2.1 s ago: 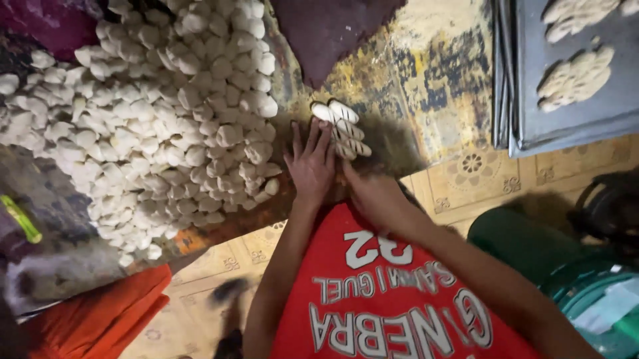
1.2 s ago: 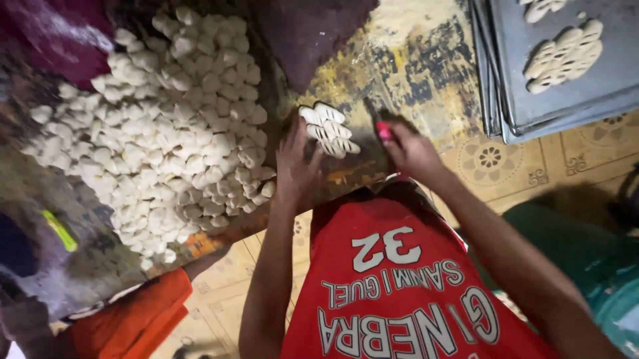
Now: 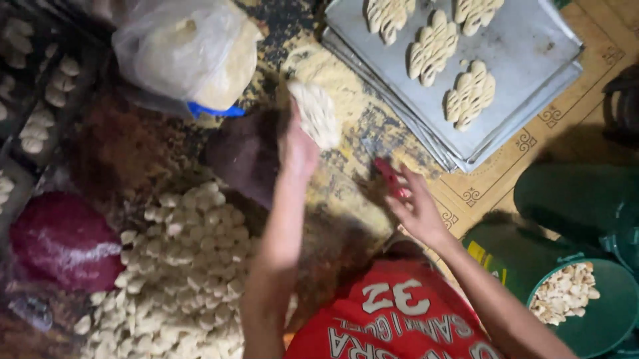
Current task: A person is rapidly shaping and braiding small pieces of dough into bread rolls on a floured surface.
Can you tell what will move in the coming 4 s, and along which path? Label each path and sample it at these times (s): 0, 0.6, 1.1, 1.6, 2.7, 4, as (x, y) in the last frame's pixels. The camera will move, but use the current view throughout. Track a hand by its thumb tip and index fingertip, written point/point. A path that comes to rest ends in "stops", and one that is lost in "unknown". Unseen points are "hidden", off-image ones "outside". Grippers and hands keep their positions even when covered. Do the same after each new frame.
scored dough loaf: (316, 113) (290, 62) (291, 101) (279, 90) (301, 99) (451, 166)
left hand: (294, 102)/(301, 91) (296, 68)/(304, 49) (305, 115)/(305, 92) (288, 72)/(283, 70) (307, 117)/(305, 88) (431, 153)/(434, 148)
right hand: (387, 197)/(399, 162) (395, 201)/(396, 179) (406, 193)/(402, 174) (390, 187)/(385, 170) (388, 181)/(383, 161) (455, 180)/(463, 155)

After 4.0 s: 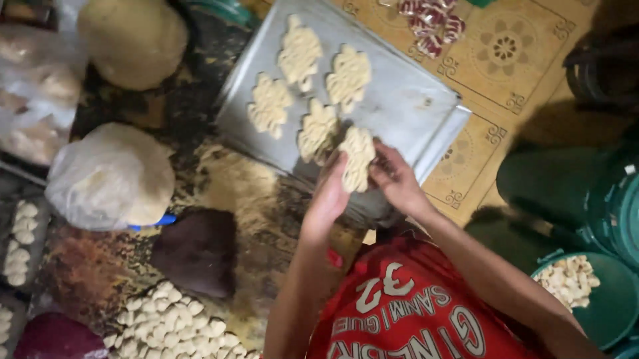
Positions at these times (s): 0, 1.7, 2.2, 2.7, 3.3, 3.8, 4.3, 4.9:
scored dough loaf: (356, 158) (360, 182) outside outside outside outside hidden hidden
metal baking tray with loaves: (337, 100) (292, 175) outside outside outside outside hidden hidden
left hand: (343, 149)/(351, 142) (340, 343)/(298, 303) outside outside outside outside outside/(28, 357) (165, 322)/(157, 322)
right hand: (369, 168)/(370, 143) (382, 109)/(385, 108) (288, 260)/(275, 242) (269, 236)/(256, 226) (236, 285)/(222, 283) (288, 246)/(276, 243) (274, 248)/(264, 231) (306, 221)/(297, 214)

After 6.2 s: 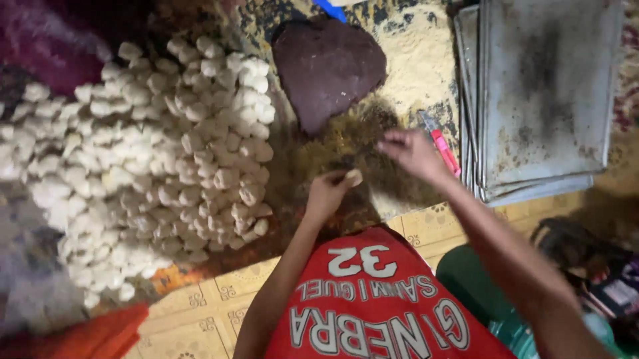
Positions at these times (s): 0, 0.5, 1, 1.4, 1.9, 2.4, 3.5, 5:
small dough roll: (353, 177) (339, 163) (336, 157) (336, 161) (337, 163) hidden (306, 134) (306, 134)
left hand: (354, 181)/(350, 176) (343, 169)/(340, 161) (332, 167)/(331, 150) (332, 165)/(329, 150) (339, 169)/(333, 156) (348, 173)/(344, 167) (336, 191)/(332, 185) (336, 173)/(332, 160)
right hand: (382, 145)/(384, 144) (351, 187)/(344, 171) (335, 165)/(338, 158) (341, 163)/(339, 154) (342, 168)/(339, 157) (350, 176)/(347, 164) (375, 96)/(377, 92) (340, 173)/(340, 163)

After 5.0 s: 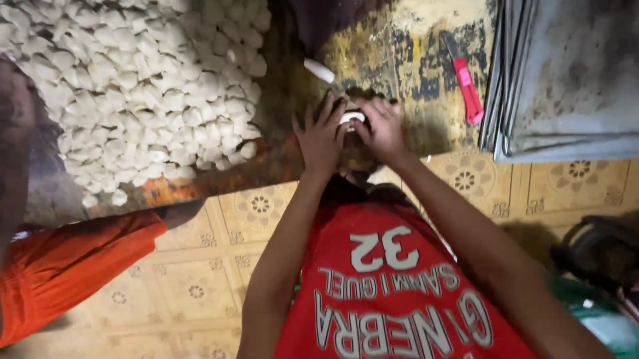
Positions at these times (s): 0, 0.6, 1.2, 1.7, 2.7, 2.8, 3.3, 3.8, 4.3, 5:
small dough roll: (351, 118) (348, 122) (368, 87) (343, 61) stops
small dough roll: hidden hidden hidden (330, 98) (347, 121) (347, 116) (346, 116) (350, 118) (353, 132) (360, 91)
left hand: (349, 116)/(345, 101) (349, 126)/(345, 110) (290, 81)/(287, 67) (327, 112)/(321, 99) (346, 131)/(345, 118) (346, 123)/(346, 114) (348, 126)/(346, 113) (350, 130)/(347, 116) (351, 136)/(348, 123) (325, 111)/(321, 97)
right hand: (353, 116)/(355, 105) (352, 124)/(347, 109) (372, 93)/(373, 90) (393, 45)/(394, 28) (358, 147)/(351, 130) (360, 133)/(349, 121) (349, 127)/(352, 119) (356, 127)/(351, 116) (356, 134)/(353, 121) (364, 112)/(367, 94)

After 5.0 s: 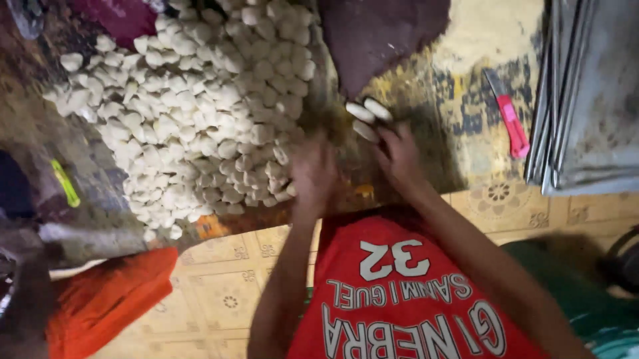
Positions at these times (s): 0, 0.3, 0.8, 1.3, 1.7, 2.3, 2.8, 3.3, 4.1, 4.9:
small dough roll: (365, 131) (342, 127) stops
small dough roll: hidden (307, 113) (358, 186) (351, 164) (348, 159) (357, 164) (359, 158) (362, 153) (376, 126) (359, 126)
left hand: (333, 146)/(329, 134) (310, 124)/(304, 116) (365, 191)/(361, 184) (356, 170)/(350, 161) (353, 162)/(348, 145) (354, 166)/(354, 152) (356, 166)/(355, 147) (352, 166)/(353, 154) (296, 194)/(290, 179) (359, 175)/(353, 162)
right hand: (372, 146)/(374, 130) (401, 108)/(403, 107) (380, 104)/(383, 100) (358, 182)/(356, 168) (355, 152)/(355, 150) (357, 166)/(364, 159) (363, 162)/(363, 156) (370, 163)/(372, 157) (374, 134)/(380, 127) (386, 112)/(392, 105)

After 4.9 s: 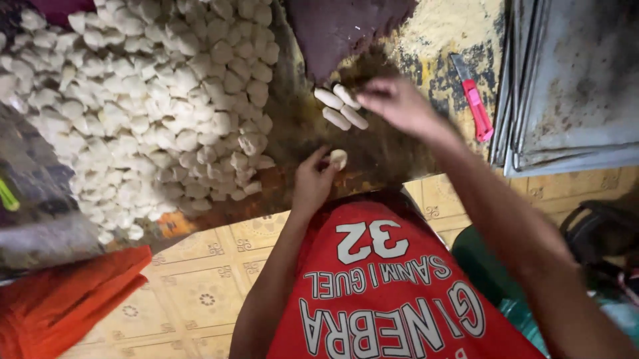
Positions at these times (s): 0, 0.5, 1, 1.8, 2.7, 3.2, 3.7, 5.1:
small dough roll: (337, 159) (310, 173) (314, 185) (324, 178) (335, 169) (340, 185) (335, 170) (335, 170)
left hand: (338, 168)/(331, 154) (332, 153)/(330, 146) (331, 157)/(328, 141) (333, 151)/(327, 138) (334, 159)/(330, 145) (333, 179)/(318, 154) (285, 119)/(281, 104) (337, 158)/(329, 151)
right hand: (364, 100)/(370, 92) (344, 169)/(335, 151) (336, 149)/(331, 141) (337, 152)/(337, 142) (347, 154)/(343, 149) (346, 162)/(345, 155) (378, 146)/(381, 142) (344, 180)/(339, 162)

